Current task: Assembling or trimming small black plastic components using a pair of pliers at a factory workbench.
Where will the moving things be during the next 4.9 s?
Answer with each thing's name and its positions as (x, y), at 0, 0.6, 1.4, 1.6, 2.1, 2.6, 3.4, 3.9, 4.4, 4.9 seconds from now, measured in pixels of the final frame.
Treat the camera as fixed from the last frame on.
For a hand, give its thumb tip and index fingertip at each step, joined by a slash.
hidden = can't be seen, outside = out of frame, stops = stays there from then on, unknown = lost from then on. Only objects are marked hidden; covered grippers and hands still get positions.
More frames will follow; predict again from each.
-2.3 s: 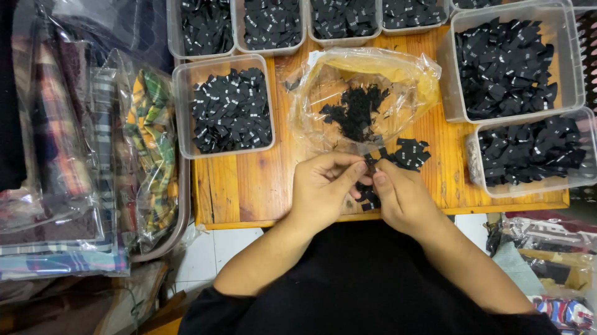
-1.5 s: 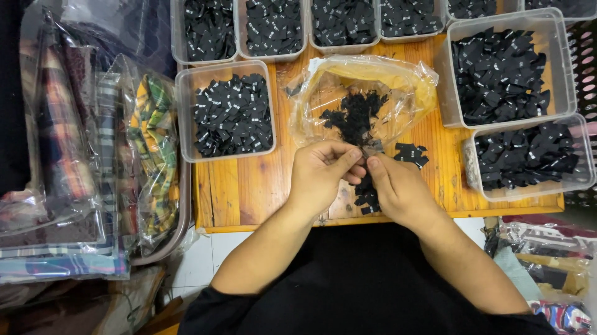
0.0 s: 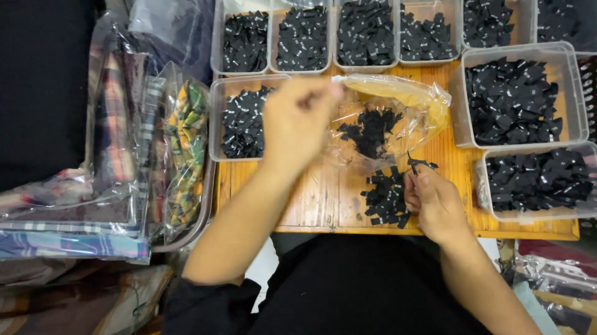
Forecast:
pink-handled thread snips: (414, 170) (426, 184) (423, 194) (419, 192) (414, 187) (407, 185) (396, 183) (392, 184) (388, 183) (382, 174)
small black label: hidden hidden hidden (372, 189) (378, 183) (380, 180) (381, 171) (381, 173) (378, 173) (371, 165)
left hand: (341, 90)/(340, 88) (317, 63)/(313, 50) (364, 197)/(364, 192) (364, 192)/(367, 189) (362, 190)/(371, 176) (376, 183)/(378, 174) (374, 169)/(377, 162) (378, 173)/(380, 168) (374, 170)/(376, 167) (365, 165)/(368, 161)
right hand: (421, 168)/(404, 195) (407, 183)/(413, 190) (401, 192)/(405, 186) (395, 191)/(398, 189) (390, 188)/(391, 187) (384, 184)/(386, 181) (399, 182)/(387, 192) (389, 184)/(382, 189) (386, 182)/(382, 192) (386, 173)/(385, 190)

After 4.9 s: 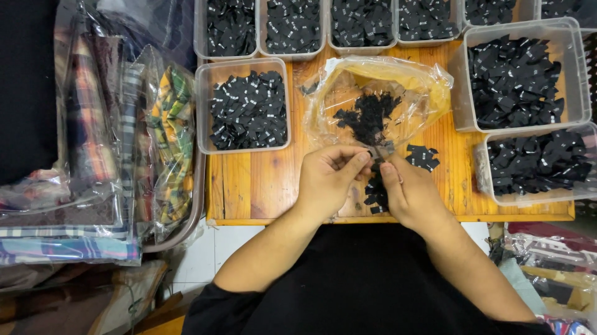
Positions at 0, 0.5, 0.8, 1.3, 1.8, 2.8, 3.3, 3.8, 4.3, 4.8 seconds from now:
pink-handled thread snips: (382, 162) (414, 171) (414, 176) (416, 167) (426, 144) (434, 149) (422, 118) (416, 132) (399, 146) (393, 148)
small black label: (372, 154) (381, 168) (378, 170) (378, 157) (385, 147) (393, 148) (385, 123) (386, 123) (385, 127) (384, 130)
left hand: (366, 154)/(368, 149) (375, 171)/(374, 143) (377, 173)/(376, 142) (375, 160)/(371, 125) (369, 158)/(374, 149) (357, 151)/(357, 149) (365, 117)/(372, 112) (379, 127)/(383, 117) (379, 127)/(381, 120) (377, 132)/(380, 123)
right hand: (387, 161)/(385, 178) (391, 166)/(387, 158) (387, 173)/(387, 169) (387, 166)/(387, 159) (393, 144)/(396, 140) (403, 145)/(406, 143) (400, 124)/(398, 121) (405, 136)/(392, 129) (401, 143)/(388, 156) (396, 150)/(386, 158)

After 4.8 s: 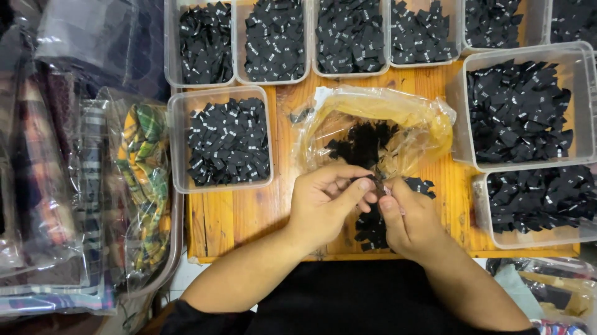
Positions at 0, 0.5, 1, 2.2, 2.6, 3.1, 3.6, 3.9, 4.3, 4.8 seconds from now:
pink-handled thread snips: (386, 191) (384, 191) (384, 190) (388, 190) (385, 192) (382, 191) (387, 190) (395, 187) (407, 186) (386, 188)
small black label: (375, 181) (375, 181) (375, 182) (377, 181) (376, 186) (374, 185) (373, 181) (368, 175) (366, 172) (370, 181)
right hand: (389, 196)/(379, 200) (384, 193)/(376, 200) (386, 192)/(376, 201) (396, 192)/(380, 209) (389, 194)/(377, 205) (389, 194)/(376, 207) (393, 192)/(379, 209) (404, 190)/(384, 202) (412, 189)/(393, 190) (392, 196)/(382, 194)

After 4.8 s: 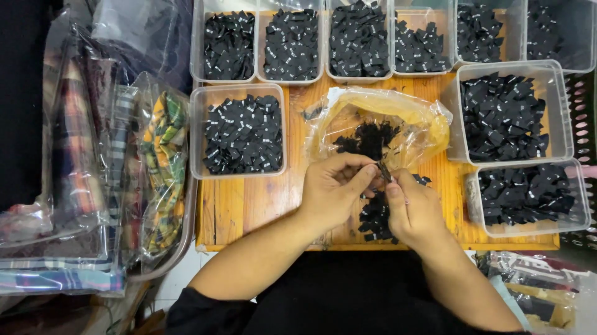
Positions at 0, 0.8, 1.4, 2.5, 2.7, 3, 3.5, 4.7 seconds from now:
pink-handled thread snips: (389, 179) (386, 180) (386, 181) (412, 178) (415, 185) (404, 180) (401, 180) (405, 197)
small black label: (379, 166) (380, 170) (379, 172) (369, 163) (365, 161) (363, 153) (349, 142) (346, 134)
left hand: (373, 167)/(375, 163) (375, 171)/(377, 168) (373, 173)/(376, 172) (356, 163)/(373, 158) (352, 162)/(372, 156) (355, 158)/(366, 150) (340, 145)/(347, 134) (340, 138)/(340, 130)
right hand: (395, 184)/(385, 186) (391, 182)/(381, 189) (391, 183)/(383, 193) (403, 178)/(397, 181) (396, 185)/(409, 168) (390, 184)/(413, 165) (384, 184)/(394, 169) (383, 187)/(390, 178)

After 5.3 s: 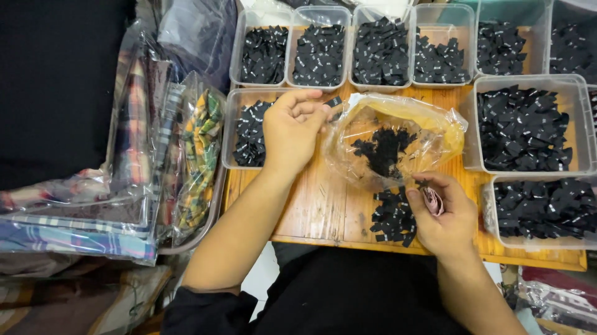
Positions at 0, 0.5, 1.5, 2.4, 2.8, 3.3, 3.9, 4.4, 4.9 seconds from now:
pink-handled thread snips: (430, 199) (429, 200) (406, 206) (448, 185) (447, 183) (448, 184) (443, 181) (425, 175) (414, 173)
small black label: (333, 102) (356, 65) hidden hidden hidden hidden hidden hidden hidden
small black label: hidden hidden hidden (413, 169) (407, 164) (410, 170) (414, 170) (409, 156) (409, 157)
left hand: (326, 108)/(321, 94) (354, 67)/(355, 60) (387, 138)/(378, 136) (404, 176)/(408, 160) (406, 170)/(408, 163) (404, 169)/(408, 163) (411, 172)/(414, 165) (403, 158)/(408, 153) (404, 159)/(408, 156)
right hand: (411, 186)/(418, 175) (410, 192)/(415, 179) (403, 205)/(398, 192) (415, 180)/(418, 173) (420, 176)/(424, 163) (416, 174)/(418, 167) (419, 174)/(419, 168) (428, 176)/(411, 187) (421, 175)/(405, 187)

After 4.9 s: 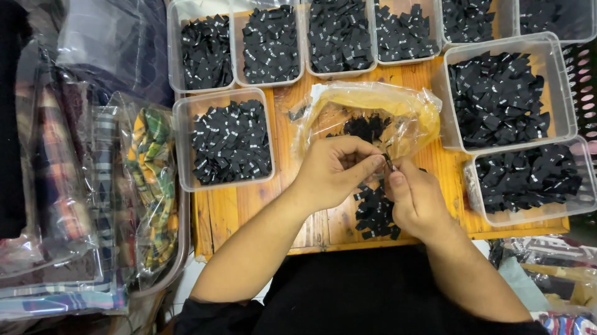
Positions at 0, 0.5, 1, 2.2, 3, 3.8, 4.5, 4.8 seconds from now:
pink-handled thread snips: (393, 168) (392, 168) (390, 168) (403, 165) (408, 167) (422, 166) (394, 165) (388, 166)
small black label: (385, 156) (385, 159) (384, 161) (377, 149) (375, 144) (386, 155) (375, 147) (377, 153)
left hand: (380, 160)/(383, 156) (381, 162)/(384, 159) (380, 162)/(384, 161) (374, 156)/(381, 146) (372, 146)/(374, 138) (387, 157)/(382, 142) (371, 148)/(369, 126) (372, 155)/(369, 127)
right hand: (401, 171)/(385, 183) (400, 170)/(386, 187) (398, 170)/(387, 191) (415, 163)/(395, 188) (404, 166)/(392, 181) (390, 159)/(392, 155) (404, 169)/(384, 184) (394, 169)/(383, 181)

